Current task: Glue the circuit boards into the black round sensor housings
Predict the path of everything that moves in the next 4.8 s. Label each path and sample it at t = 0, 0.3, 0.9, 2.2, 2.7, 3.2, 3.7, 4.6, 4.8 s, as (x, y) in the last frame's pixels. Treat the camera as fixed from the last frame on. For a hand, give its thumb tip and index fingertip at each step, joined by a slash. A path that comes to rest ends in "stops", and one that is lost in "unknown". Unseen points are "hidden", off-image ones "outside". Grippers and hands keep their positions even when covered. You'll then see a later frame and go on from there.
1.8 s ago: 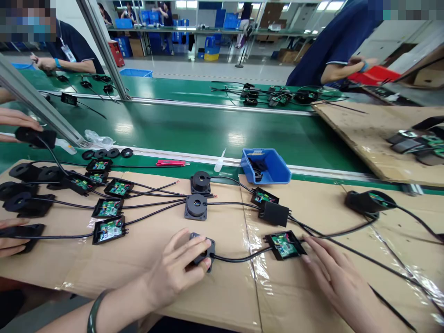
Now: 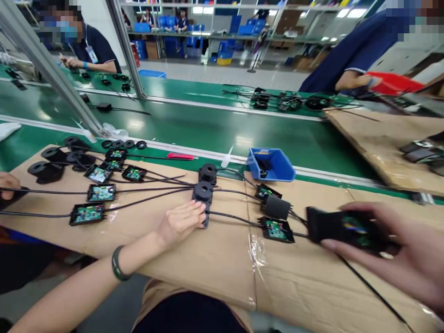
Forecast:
black round sensor housing with cabled circuit box: (343, 231) (205, 255) (206, 256) (202, 256) (203, 268) (204, 270) stops
small white glue bottle: (226, 160) (226, 160) (226, 160) (279, 220) (282, 268) (273, 280) (258, 279) (255, 285) (255, 294)
left hand: (204, 221)/(206, 219) (191, 221)/(207, 213) (214, 269)/(204, 244) (213, 280)/(210, 241) (219, 297)/(213, 250) (220, 296)/(213, 254) (216, 290)/(212, 255) (215, 288)/(212, 256) (215, 286)/(211, 255)
right hand: (305, 248)/(312, 219) (205, 268)/(200, 246) (270, 261)/(268, 260) (279, 214)/(276, 208) (288, 266)/(270, 256) (255, 276)/(255, 270) (238, 273)/(241, 268) (237, 280)/(236, 273) (237, 285)/(238, 278)

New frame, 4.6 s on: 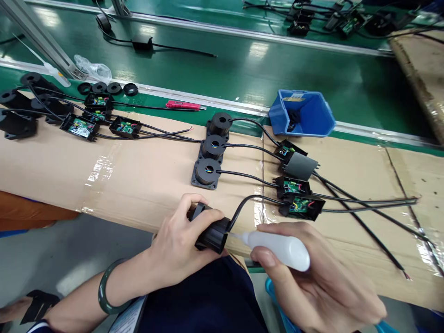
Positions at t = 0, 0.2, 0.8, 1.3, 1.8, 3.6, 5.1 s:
black round sensor housing with cabled circuit box: (211, 230) (211, 230) (218, 231) (217, 232) (216, 232) (206, 205) (210, 213)
small white glue bottle: (276, 248) (275, 256) (268, 248) (265, 250) (264, 239) (246, 106) (246, 106)
left hand: (223, 245)/(222, 218) (223, 244)/(221, 216) (242, 266)/(219, 223) (242, 270)/(218, 225) (237, 269)/(217, 226) (210, 227)/(204, 190) (202, 227)/(198, 192)
right hand: (257, 245)/(260, 239) (258, 250)/(261, 244) (249, 251)/(260, 229) (250, 252)/(257, 232) (255, 238)/(258, 229) (283, 109)/(285, 104) (246, 221)/(239, 218)

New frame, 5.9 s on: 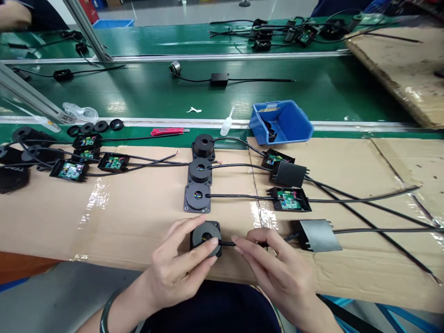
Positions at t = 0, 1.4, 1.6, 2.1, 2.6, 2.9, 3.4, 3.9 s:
black round sensor housing with cabled circuit box: (206, 240) (209, 236) (209, 237) (206, 237) (205, 234) (207, 244) (230, 262) (228, 262)
black round cap with centre hole: (205, 236) (208, 233) (207, 234) (204, 234) (203, 232) (209, 245) (233, 268) (230, 266)
left hand: (206, 250)/(220, 243) (231, 270)/(216, 252) (222, 262)/(214, 253) (208, 252)/(213, 247) (207, 241)/(209, 247) (220, 255)/(208, 233) (226, 249)/(233, 218) (230, 248)/(242, 230)
right hand: (246, 244)/(233, 238) (251, 247)/(236, 244) (240, 270)/(224, 267) (220, 271)/(212, 260) (220, 259)/(207, 253) (229, 268)/(223, 246) (238, 273)/(231, 231) (237, 264)/(228, 229)

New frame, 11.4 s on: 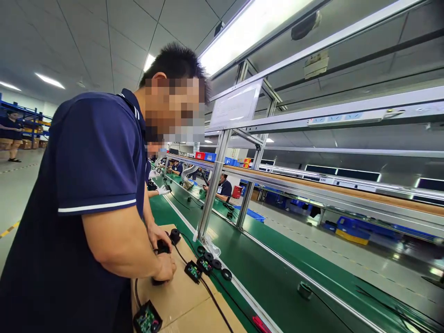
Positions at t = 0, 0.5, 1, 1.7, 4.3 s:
black round sensor housing with cabled circuit box: hidden hidden outside outside (162, 250)
black round cap with centre hole: hidden hidden outside outside (163, 246)

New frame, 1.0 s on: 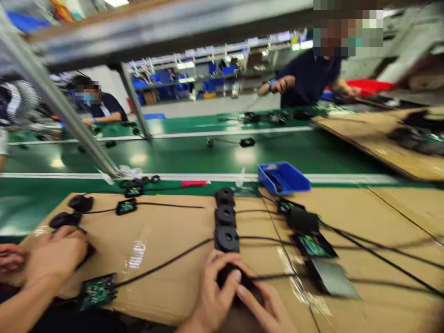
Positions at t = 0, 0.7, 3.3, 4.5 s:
black round sensor housing with cabled circuit box: (232, 277) (238, 283) (69, 246) (69, 246)
black round cap with centre hole: (232, 276) (239, 281) (63, 243) (63, 243)
black round sensor housing with cabled circuit box: (225, 216) (225, 216) (225, 216) (210, 217)
black round sensor housing with cabled circuit box: (225, 197) (225, 197) (225, 197) (213, 202)
left hand: (242, 276)/(245, 261) (246, 277)/(244, 256) (152, 219)/(152, 192) (224, 206)/(220, 195)
right hand: (240, 285)/(239, 266) (244, 283)/(229, 263) (252, 226)/(242, 218) (307, 233)/(301, 236)

